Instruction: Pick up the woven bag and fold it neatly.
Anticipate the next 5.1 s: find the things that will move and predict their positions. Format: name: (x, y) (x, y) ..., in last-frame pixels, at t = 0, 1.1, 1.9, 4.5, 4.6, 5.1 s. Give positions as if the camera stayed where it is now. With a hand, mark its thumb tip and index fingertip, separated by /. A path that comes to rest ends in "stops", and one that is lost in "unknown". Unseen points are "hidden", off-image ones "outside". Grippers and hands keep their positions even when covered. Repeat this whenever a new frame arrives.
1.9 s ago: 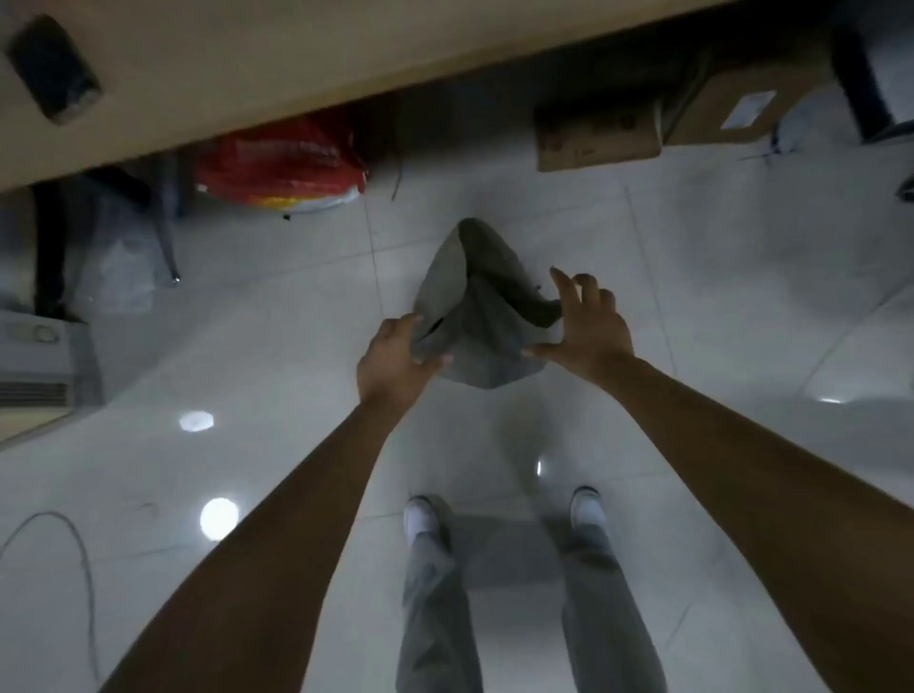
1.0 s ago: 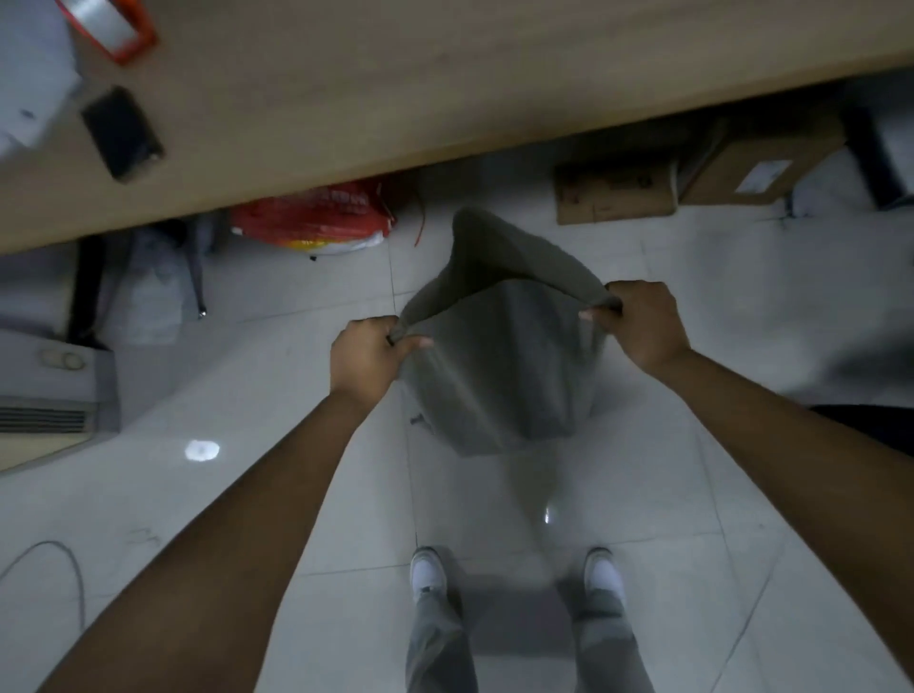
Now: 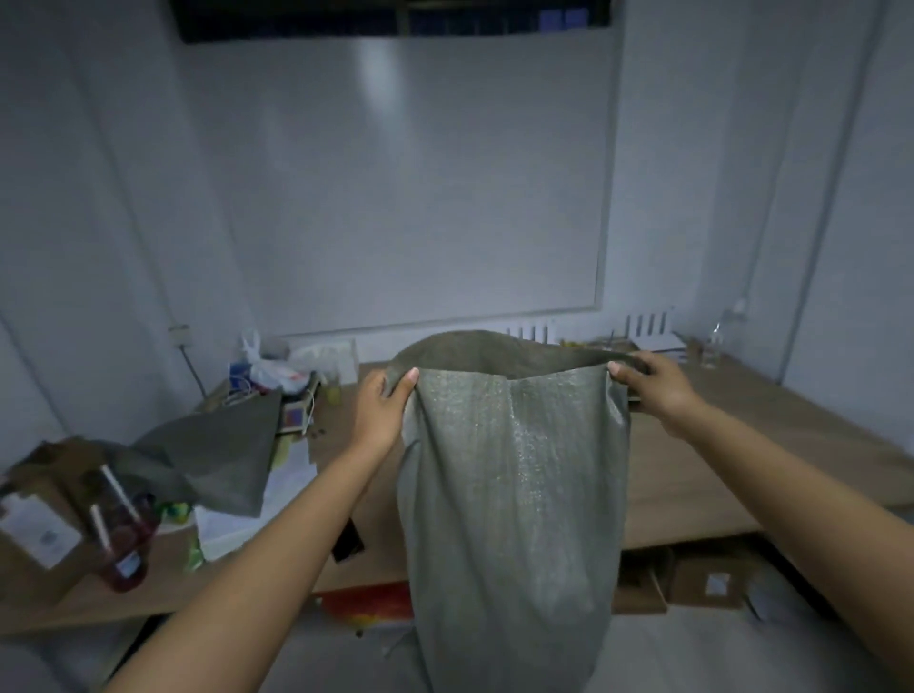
grey-green woven bag: (514, 514) (485, 382) (480, 379) (464, 385) stops
left hand: (414, 372)/(416, 383) (418, 300)/(415, 312) (427, 297)/(425, 312) (452, 422)/(435, 407) (452, 420)/(437, 407) (459, 414)/(446, 414)
right hand: (611, 367)/(609, 364) (536, 302)/(536, 299) (507, 356)/(510, 352) (495, 401)/(498, 396) (499, 393)/(501, 393) (495, 408)/(499, 397)

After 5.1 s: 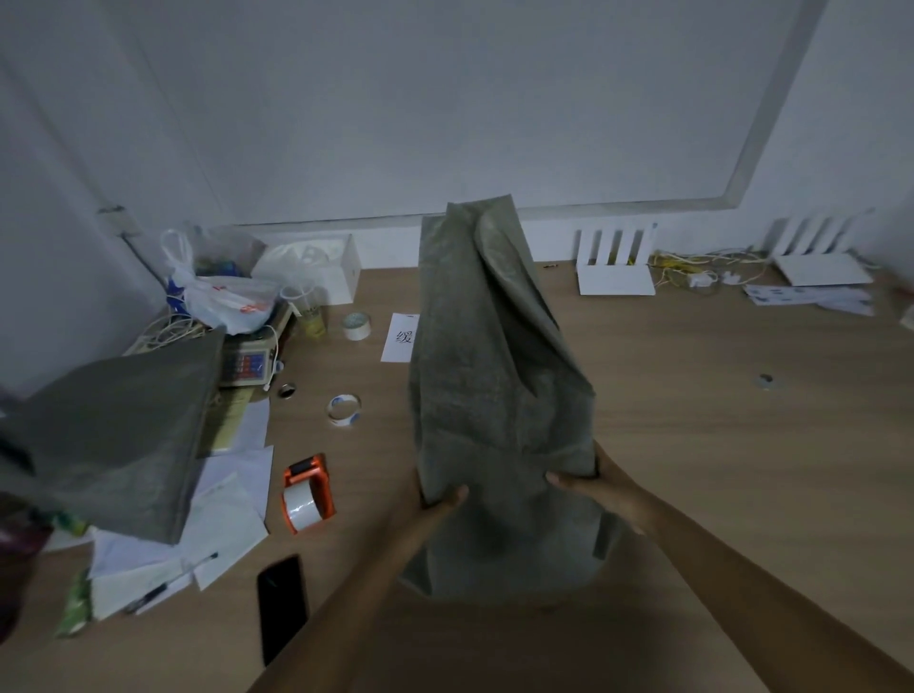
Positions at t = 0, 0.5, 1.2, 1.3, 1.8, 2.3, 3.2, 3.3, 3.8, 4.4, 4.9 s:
grey-green woven bag: (503, 414) (520, 488) (526, 494) (534, 494) (536, 448) (567, 430) (533, 374) (535, 370) (538, 350) (539, 310) (536, 285)
left hand: (471, 488)/(451, 464) (477, 515)/(450, 484) (442, 509)/(415, 455) (438, 487)/(418, 438) (422, 367)/(403, 319) (464, 345)/(470, 345) (415, 310)/(421, 277) (423, 290)/(426, 268) (390, 212)/(384, 187) (386, 87)/(388, 102) outside
right hand: (547, 477)/(558, 438) (568, 496)/(576, 466) (602, 498)/(595, 449) (611, 472)/(601, 438) (642, 403)/(633, 348) (690, 385)/(655, 355) (675, 306)/(647, 268) (681, 307)/(649, 264) (680, 221)/(663, 202) (702, 120)/(681, 122) (715, 26)/(701, 28)

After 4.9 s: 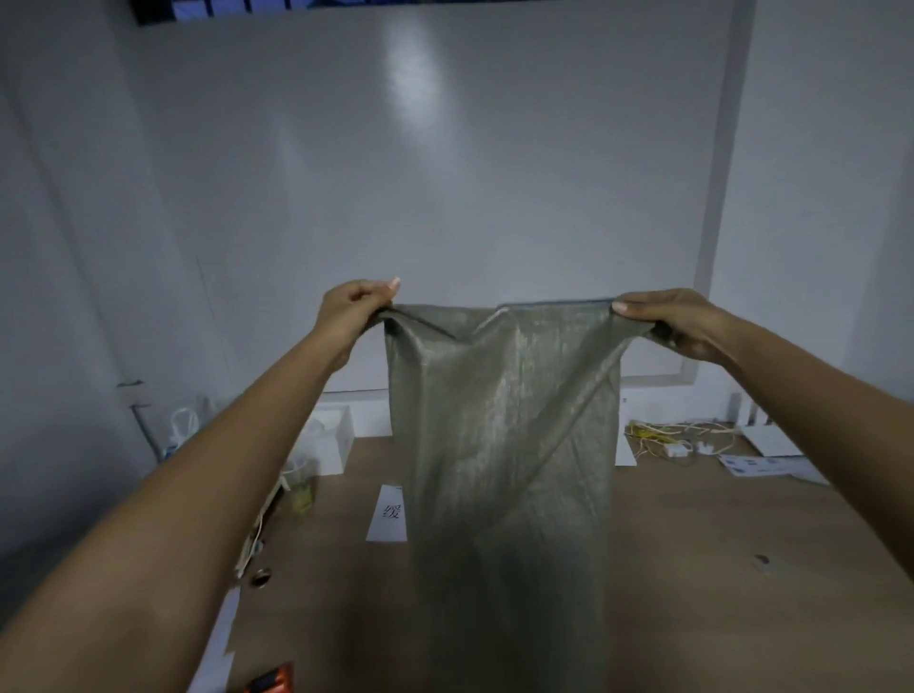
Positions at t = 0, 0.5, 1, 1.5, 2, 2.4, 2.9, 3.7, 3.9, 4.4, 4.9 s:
grey-green woven bag: (507, 489) (508, 454) (512, 438) (520, 380) (524, 345) (518, 342) (511, 340) (504, 347) (504, 348) (504, 363) (498, 362)
left hand: (392, 276)/(388, 288) (380, 219)/(377, 233) (399, 190)/(400, 206) (388, 134)/(390, 148) (386, 192)/(382, 159) (363, 154)/(364, 155) (334, 141)/(351, 169) (284, 127)/(328, 161) (315, 138)/(326, 157) (340, 217)/(343, 173) (332, 206)/(327, 211)
right hand: (614, 310)/(608, 304) (641, 248)/(634, 251) (642, 225)/(642, 228) (660, 173)/(661, 172) (697, 192)/(671, 180) (684, 144)/(659, 161) (672, 137)/(668, 159) (716, 88)/(660, 154) (698, 115)/(667, 152) (663, 203)/(699, 190) (637, 189)/(629, 191)

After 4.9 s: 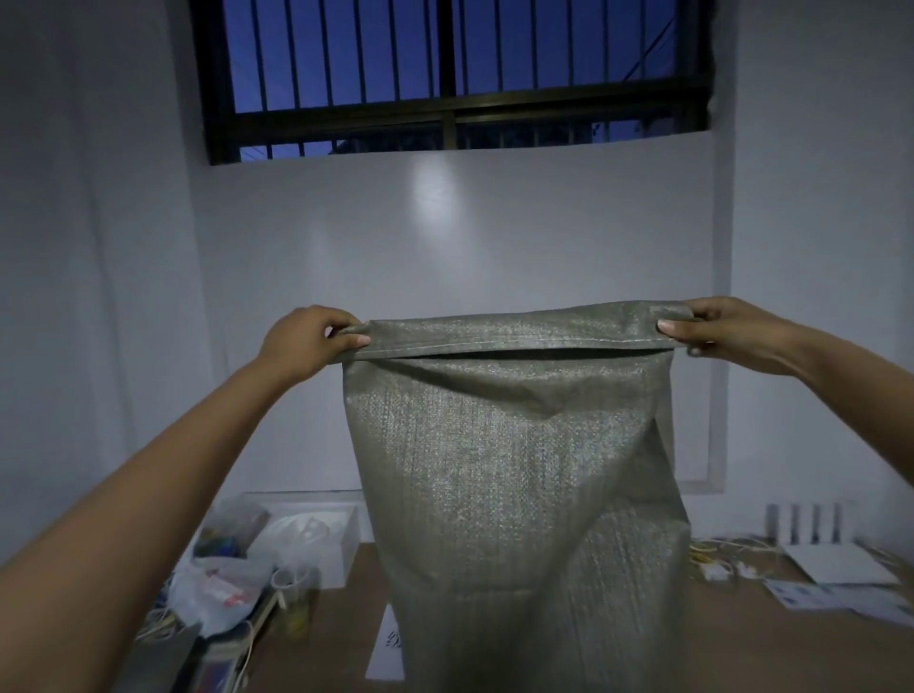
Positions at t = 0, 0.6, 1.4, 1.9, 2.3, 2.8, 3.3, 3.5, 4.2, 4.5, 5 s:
grey-green woven bag: (523, 493) (525, 504) (523, 510) (525, 525) (528, 535) (523, 534) (529, 542) (529, 541) (526, 552) (523, 544) (512, 545)
left hand: (366, 335)/(361, 337) (372, 347)/(374, 323) (377, 358)/(373, 359) (374, 365)/(374, 355) (377, 399)/(377, 372) (375, 381)/(362, 367) (365, 391)/(364, 374) (356, 359)/(359, 379) (361, 416)/(360, 393) (360, 392)/(351, 387) (351, 378)/(339, 397)
right hand: (652, 330)/(644, 327) (686, 333)/(661, 329) (652, 356)/(654, 360) (663, 370)/(647, 352) (654, 403)/(642, 381) (646, 382)/(636, 370) (659, 381)/(642, 372) (654, 391)/(638, 347) (637, 420)/(638, 390) (639, 409)/(647, 393) (640, 375)/(641, 387)

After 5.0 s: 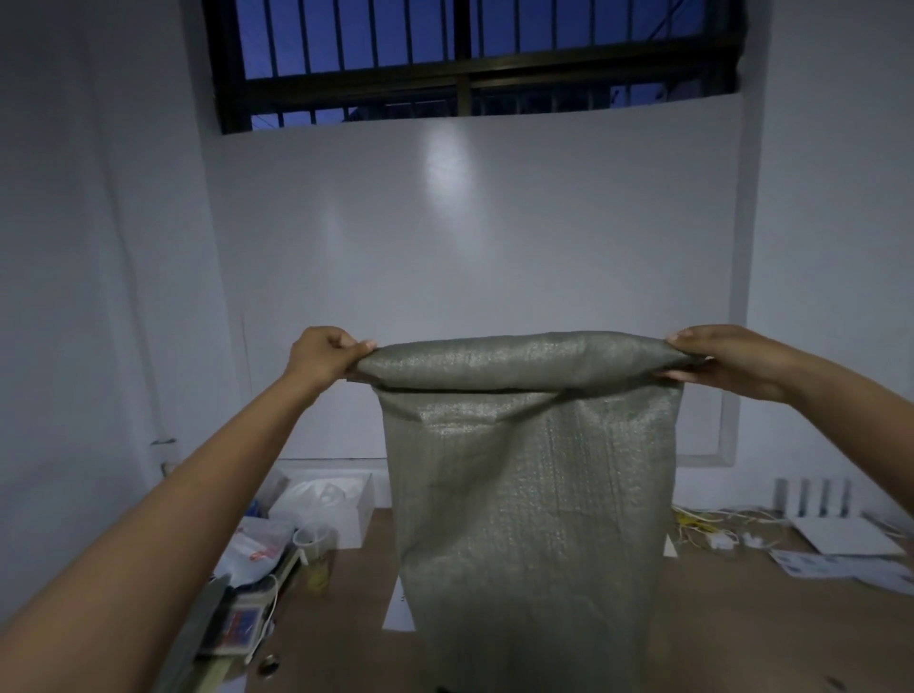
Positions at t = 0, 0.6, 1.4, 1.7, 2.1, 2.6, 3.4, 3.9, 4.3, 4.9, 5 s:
grey-green woven bag: (528, 500) (528, 436) (547, 473) (562, 506) (557, 489) (551, 457) (548, 453) (529, 422) (528, 399) (535, 445) (537, 450)
left hand: (373, 341)/(361, 360) (375, 377)/(369, 354) (373, 339)/(367, 330) (373, 354)/(370, 335) (374, 356)/(374, 337) (365, 319)/(391, 342) (377, 355)/(371, 360) (373, 338)/(375, 357) (381, 376)/(378, 359) (376, 371)/(363, 369) (373, 363)/(363, 361)
right hand: (658, 339)/(658, 352) (664, 399)/(658, 370) (677, 342)/(669, 347) (696, 356)/(665, 347) (683, 347)/(662, 339) (663, 348)/(652, 333) (671, 357)/(653, 353) (685, 318)/(655, 337) (691, 383)/(653, 347) (676, 374)/(674, 366) (676, 366)/(677, 365)

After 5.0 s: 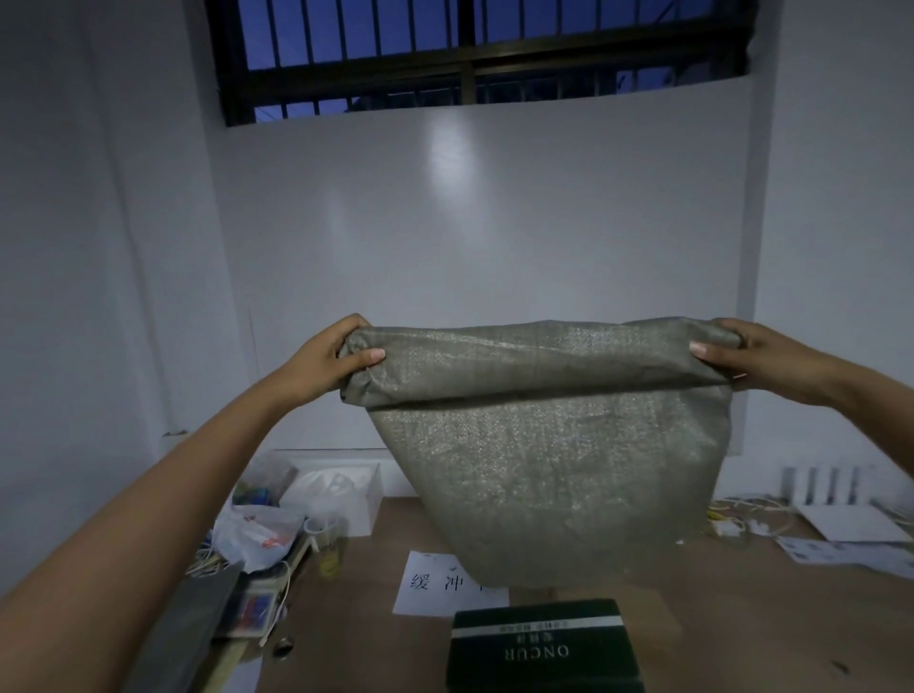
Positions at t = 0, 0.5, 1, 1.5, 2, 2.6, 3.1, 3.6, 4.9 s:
grey-green woven bag: (546, 436) (583, 464) (573, 427) (565, 428) (564, 421) (546, 410) (548, 400) (613, 426) outside
left hand: (383, 352)/(372, 350) (397, 370)/(386, 349) (392, 394)/(393, 358) (394, 383)/(392, 352) (391, 388)/(402, 343) (406, 343)/(412, 360) (410, 393)/(412, 382) (458, 388)/(463, 381) (789, 484)/(786, 475)
right hand: (684, 352)/(684, 351) (695, 360)/(691, 357) (725, 375)/(690, 362) (703, 364)/(677, 349) (710, 364)/(698, 348) (701, 341)/(690, 348) (725, 393)/(683, 371) (783, 390)/(751, 361) outside

